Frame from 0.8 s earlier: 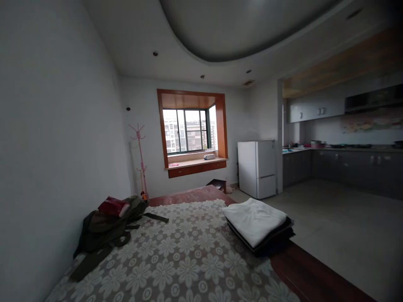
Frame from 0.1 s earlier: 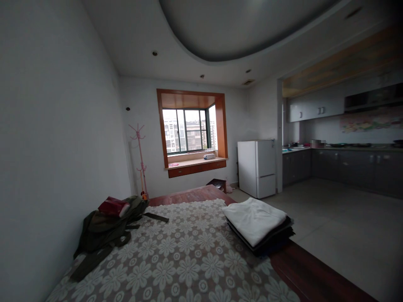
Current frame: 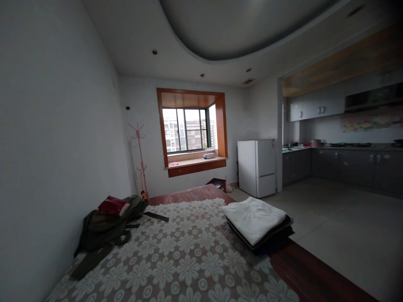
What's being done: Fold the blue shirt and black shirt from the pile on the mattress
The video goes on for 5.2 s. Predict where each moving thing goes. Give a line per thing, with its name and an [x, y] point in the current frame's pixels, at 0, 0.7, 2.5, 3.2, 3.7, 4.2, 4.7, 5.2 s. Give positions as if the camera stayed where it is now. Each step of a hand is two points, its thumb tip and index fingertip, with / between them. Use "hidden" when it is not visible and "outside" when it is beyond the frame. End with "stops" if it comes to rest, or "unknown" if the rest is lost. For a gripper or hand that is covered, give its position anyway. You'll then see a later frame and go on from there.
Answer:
pile of folded clothes: [257, 224] [257, 224] [238, 172] [82, 271] [90, 269] stops
blue shirt: hidden hidden [251, 186] [85, 245] [86, 245] [154, 295] outside outside

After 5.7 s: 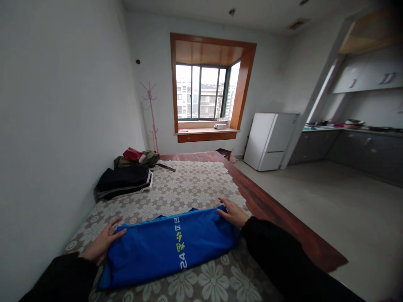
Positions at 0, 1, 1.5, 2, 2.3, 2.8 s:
blue shirt: [173, 245] [172, 224] [173, 222] [182, 249] stops
left hand: [131, 229]/[124, 217] [134, 215]/[134, 213] [126, 217]/[126, 216] [123, 227]/[125, 226] [131, 216]/[129, 216] unknown
right hand: [219, 212]/[217, 201] [213, 197]/[209, 195] [222, 196]/[220, 199] [225, 209]/[226, 213] [213, 200]/[214, 199] [232, 216]/[227, 217]

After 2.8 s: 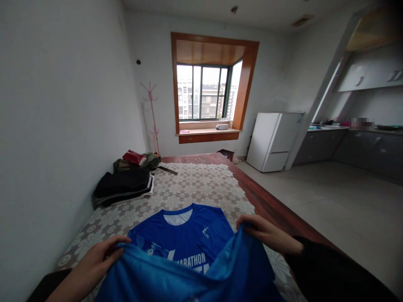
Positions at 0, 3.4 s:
blue shirt: [188, 264] [197, 278]
right hand: [242, 230]/[236, 230] [285, 222]/[276, 220]

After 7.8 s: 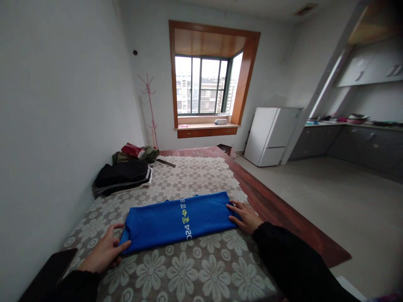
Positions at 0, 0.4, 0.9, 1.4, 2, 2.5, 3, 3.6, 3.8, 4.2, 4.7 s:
blue shirt: [181, 221] [180, 222] [180, 218] [183, 217] [180, 222] [168, 224] [196, 220] stops
left hand: [133, 239]/[125, 230] [137, 239]/[131, 232] [128, 230]/[124, 227] [138, 217]/[133, 214] [135, 223]/[136, 215] [126, 210]/[122, 195] [195, 207]/[197, 200] [195, 241]/[199, 217] [187, 226]/[188, 210] [188, 230]/[187, 209] [189, 230]/[186, 209]
right hand: [230, 218]/[226, 208] [180, 231]/[175, 216] [179, 231]/[175, 223] [182, 227]/[176, 220] [186, 220]/[182, 207] [185, 216]/[182, 205] [203, 204]/[199, 190] [215, 213]/[207, 198] [215, 213]/[208, 197] [215, 209]/[218, 197] [208, 214]/[207, 200]

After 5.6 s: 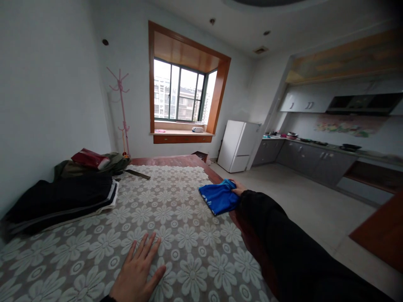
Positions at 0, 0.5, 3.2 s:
blue shirt: [220, 197] [228, 194] [232, 194]
black shirt: [64, 196] [64, 196] [148, 232]
left hand: [163, 269]/[162, 242] [164, 269]/[163, 241] [91, 232]/[89, 229]
right hand: [231, 191]/[226, 179] [218, 193]/[216, 186] [206, 201]/[207, 199]

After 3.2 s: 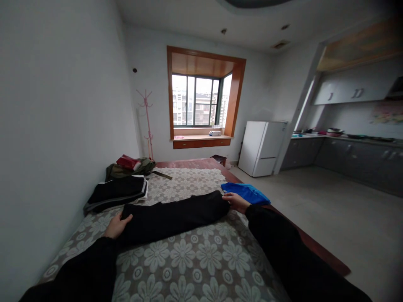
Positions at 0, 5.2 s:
black shirt: [173, 217] outside
right hand: [221, 198]/[222, 197] outside

